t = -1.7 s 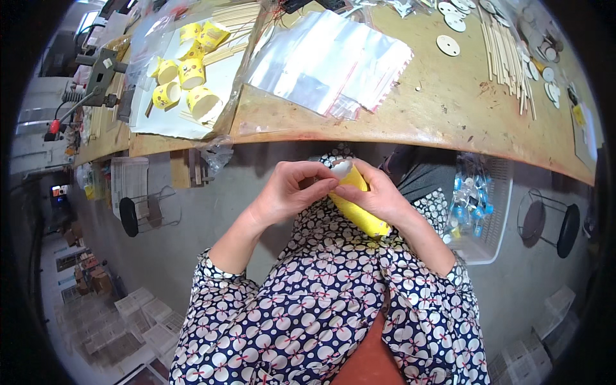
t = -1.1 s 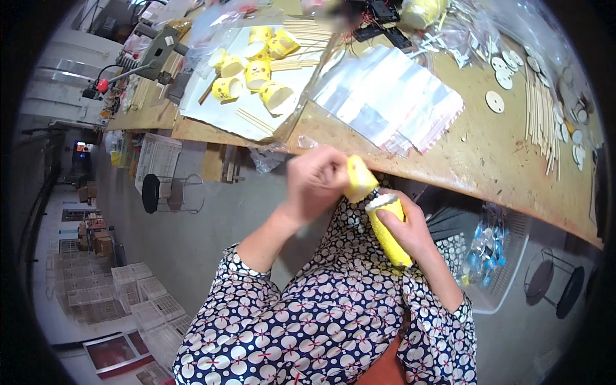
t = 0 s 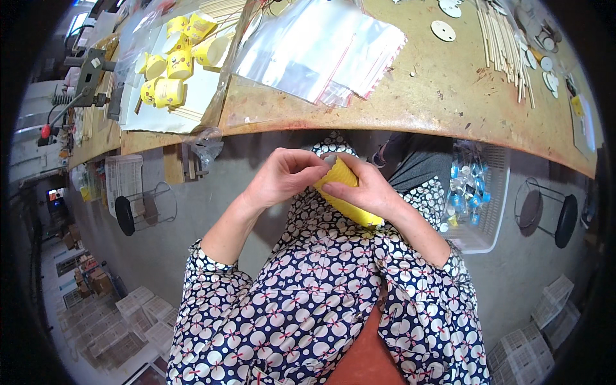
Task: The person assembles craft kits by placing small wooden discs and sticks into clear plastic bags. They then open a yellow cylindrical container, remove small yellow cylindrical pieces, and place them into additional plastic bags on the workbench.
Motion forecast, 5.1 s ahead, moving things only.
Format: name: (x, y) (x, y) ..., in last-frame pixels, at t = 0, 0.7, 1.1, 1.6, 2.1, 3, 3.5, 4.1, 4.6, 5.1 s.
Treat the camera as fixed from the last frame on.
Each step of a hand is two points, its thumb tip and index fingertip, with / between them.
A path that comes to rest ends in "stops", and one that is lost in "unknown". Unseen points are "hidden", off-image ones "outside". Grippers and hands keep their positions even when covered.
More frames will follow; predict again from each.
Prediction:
yellow paper cup: hidden (297, 147) (182, 84) (190, 84) (159, 76) (172, 77) (172, 77) hidden hidden hidden
left hand: (324, 171)/(327, 174) (270, 135)/(270, 136) (172, 96)/(168, 91) (178, 95)/(176, 101) (153, 82)/(154, 85) (330, 177)/(334, 172) (330, 168)/(329, 169) (197, 107)/(192, 98) (334, 177)/(334, 180) (304, 149)/(303, 149)
right hand: (324, 188)/(328, 166) (332, 178)/(332, 158) (335, 175)/(335, 156) (334, 175)/(336, 159) (336, 172)/(338, 159) (337, 185)/(337, 163) (334, 181)/(337, 163) (341, 179)/(339, 165) (331, 191)/(334, 167) (336, 181)/(337, 164)

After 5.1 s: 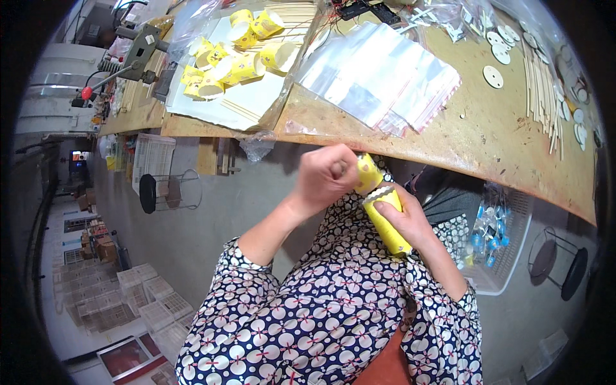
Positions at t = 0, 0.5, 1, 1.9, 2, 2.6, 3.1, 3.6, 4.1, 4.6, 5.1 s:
yellow paper cup: (366, 174) (242, 87) stops
yellow paper cup: hidden hidden hidden hidden hidden hidden (237, 59) (212, 58) (212, 58) (212, 58) hidden
yellow paper cup: hidden hidden hidden hidden hidden hidden hidden hidden hidden (381, 195) (244, 37)
left hand: (353, 168)/(352, 168) (297, 139)/(300, 128) (364, 202)/(366, 203) (365, 202)/(370, 196) (369, 208)/(370, 206) (374, 202)/(371, 199) (214, 78)/(215, 75) (374, 215)/(377, 213) (372, 205)/(371, 203) (364, 180)/(364, 178) (233, 74)/(231, 67)
right hand: (375, 204)/(377, 187) (373, 211)/(374, 195) (366, 216)/(373, 197) (370, 215)/(373, 194) (369, 216)/(373, 195) (370, 212)/(375, 194) (371, 211)/(374, 191) (367, 221)/(373, 196) (368, 214)/(373, 196) (373, 206)/(375, 193) (373, 208)/(371, 185)

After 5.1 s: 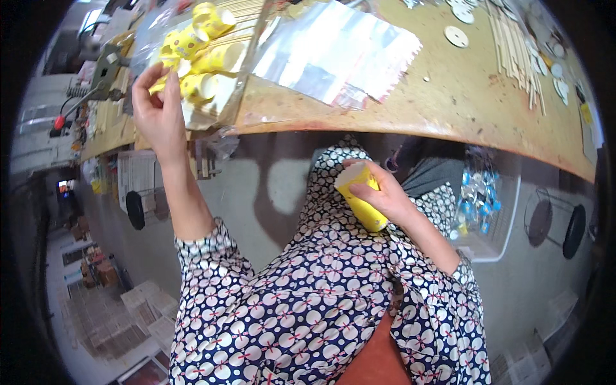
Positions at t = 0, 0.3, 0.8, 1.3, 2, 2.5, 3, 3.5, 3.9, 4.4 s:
stack of yellow paper cups: (362, 197) (366, 202) (367, 204) (363, 196) (368, 206) (361, 206) (375, 187) (368, 190) (374, 194) (374, 192)
yellow paper cup: hidden hidden (352, 177) (183, 55) hidden hidden hidden hidden hidden hidden
yellow paper cup: hidden hidden hidden hidden (294, 110) (187, 66) hidden hidden hidden hidden
yellow paper cup: hidden hidden hidden hidden hidden hidden hidden hidden (291, 115) (185, 40)
left hand: (186, 76)/(184, 70) (353, 190)/(354, 184) (338, 168)/(334, 171) (172, 69)/(168, 61) (277, 118)/(285, 117) (180, 84)/(174, 76) (355, 186)/(358, 182) (343, 177)/(343, 176) (256, 122)/(259, 119) (158, 45)/(159, 41)
right hand: (349, 188)/(345, 165) (344, 196)/(347, 167) (347, 196)/(348, 174) (352, 192)/(349, 171) (350, 192)/(346, 170) (354, 217)/(351, 189) (359, 200)/(367, 163) (356, 203)/(360, 176) (363, 196)/(359, 170) (363, 192)/(361, 169)

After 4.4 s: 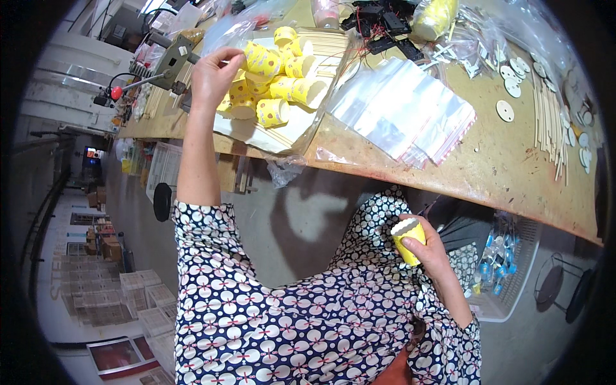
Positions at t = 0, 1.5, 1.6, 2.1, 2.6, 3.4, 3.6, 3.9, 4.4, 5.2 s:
stack of yellow paper cups: (410, 242) (411, 240) (411, 241) (410, 237) (409, 234) (431, 245) (432, 254) (429, 253) (435, 254) (450, 259)
yellow paper cup: (262, 60) (241, 53) (245, 50) (270, 50) (270, 50) hidden hidden hidden hidden hidden
yellow paper cup: hidden hidden hidden hidden hidden (428, 221) (428, 229) (425, 227) (432, 226) (454, 221)
left hand: (237, 57)/(238, 53) (221, 47)/(221, 45) (222, 44)/(222, 42) (248, 72)/(253, 69) (391, 229)/(393, 229) (426, 226)/(427, 223) (429, 235)/(426, 231) (427, 225)/(420, 232) (429, 232)/(427, 232) (434, 222)/(445, 216)
right hand: (401, 240)/(401, 219) (402, 237)/(401, 219) (402, 237)/(401, 219) (407, 234)/(401, 214) (392, 244)/(404, 211) (421, 237)/(423, 217) (422, 246)/(427, 226) (420, 245)/(425, 225) (425, 245)/(431, 224) (455, 252)/(449, 232)

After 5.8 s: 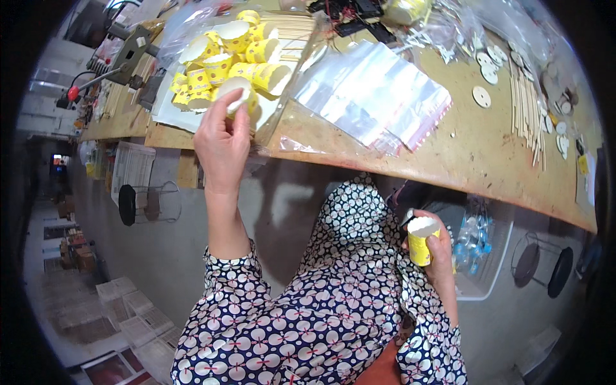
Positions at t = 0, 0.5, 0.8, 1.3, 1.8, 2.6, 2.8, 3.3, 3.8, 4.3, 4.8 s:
stack of yellow paper cups: (423, 241) (414, 225) (413, 229) (411, 232) (414, 230) (419, 232) (412, 231) (411, 234) (406, 223) (410, 220) (411, 222)
yellow paper cup: hidden hidden (394, 188) (240, 55) stops
yellow paper cup: hidden hidden hidden hidden hidden (303, 83) (198, 37) (230, 45) hidden hidden hidden
yellow paper cup: hidden hidden hidden hidden hidden hidden hidden hidden hidden (249, 50) (287, 23)
left hand: (236, 108)/(236, 93) (396, 227)/(397, 226) (385, 197)/(389, 191) (245, 72)/(244, 57) (400, 227)/(401, 226) (284, 109)/(283, 103) (191, 50)/(189, 43) (397, 235)/(400, 229) (386, 223)/(387, 224) (230, 85)/(228, 77) (322, 89)/(328, 77)
right hand: (431, 235)/(417, 213) (406, 226)/(404, 198) (408, 220)/(405, 198) (409, 222)/(398, 203) (405, 224)/(399, 202) (416, 216)/(409, 199) (409, 218)/(401, 200) (414, 206)/(394, 195) (397, 228)/(395, 206) (407, 223)/(405, 199) (411, 225)/(404, 200)

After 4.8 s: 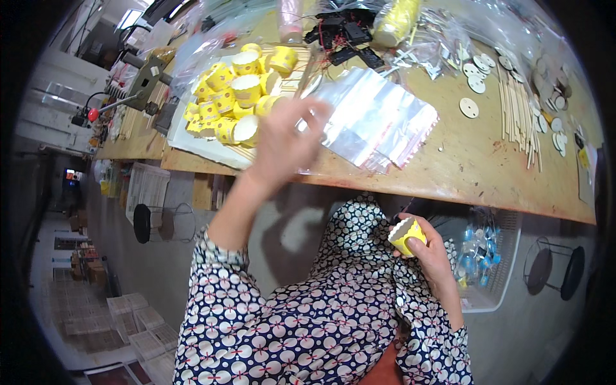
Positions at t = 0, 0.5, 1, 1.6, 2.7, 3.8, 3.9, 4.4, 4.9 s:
stack of yellow paper cups: (408, 237) (294, 74) hidden hidden hidden hidden hidden hidden hidden
clear zip bag: hidden hidden (362, 115) (358, 111) (364, 115) (423, 226) (422, 227) (412, 229) (406, 242)
left hand: (318, 118)/(323, 107) (290, 94)/(285, 90) (337, 113)/(335, 95) (365, 136)/(354, 125) (331, 102)/(332, 101) (388, 240)/(392, 235) (385, 242)/(389, 237) (387, 224)/(386, 223) (392, 255)/(391, 253)
right hand: (406, 239)/(401, 216) (423, 220)/(407, 197) (410, 230)/(400, 216) (405, 225)/(395, 216) (383, 155)/(396, 126) (402, 236)/(396, 243) (400, 236)/(396, 243) (397, 244)/(393, 253) (422, 236)/(415, 243)

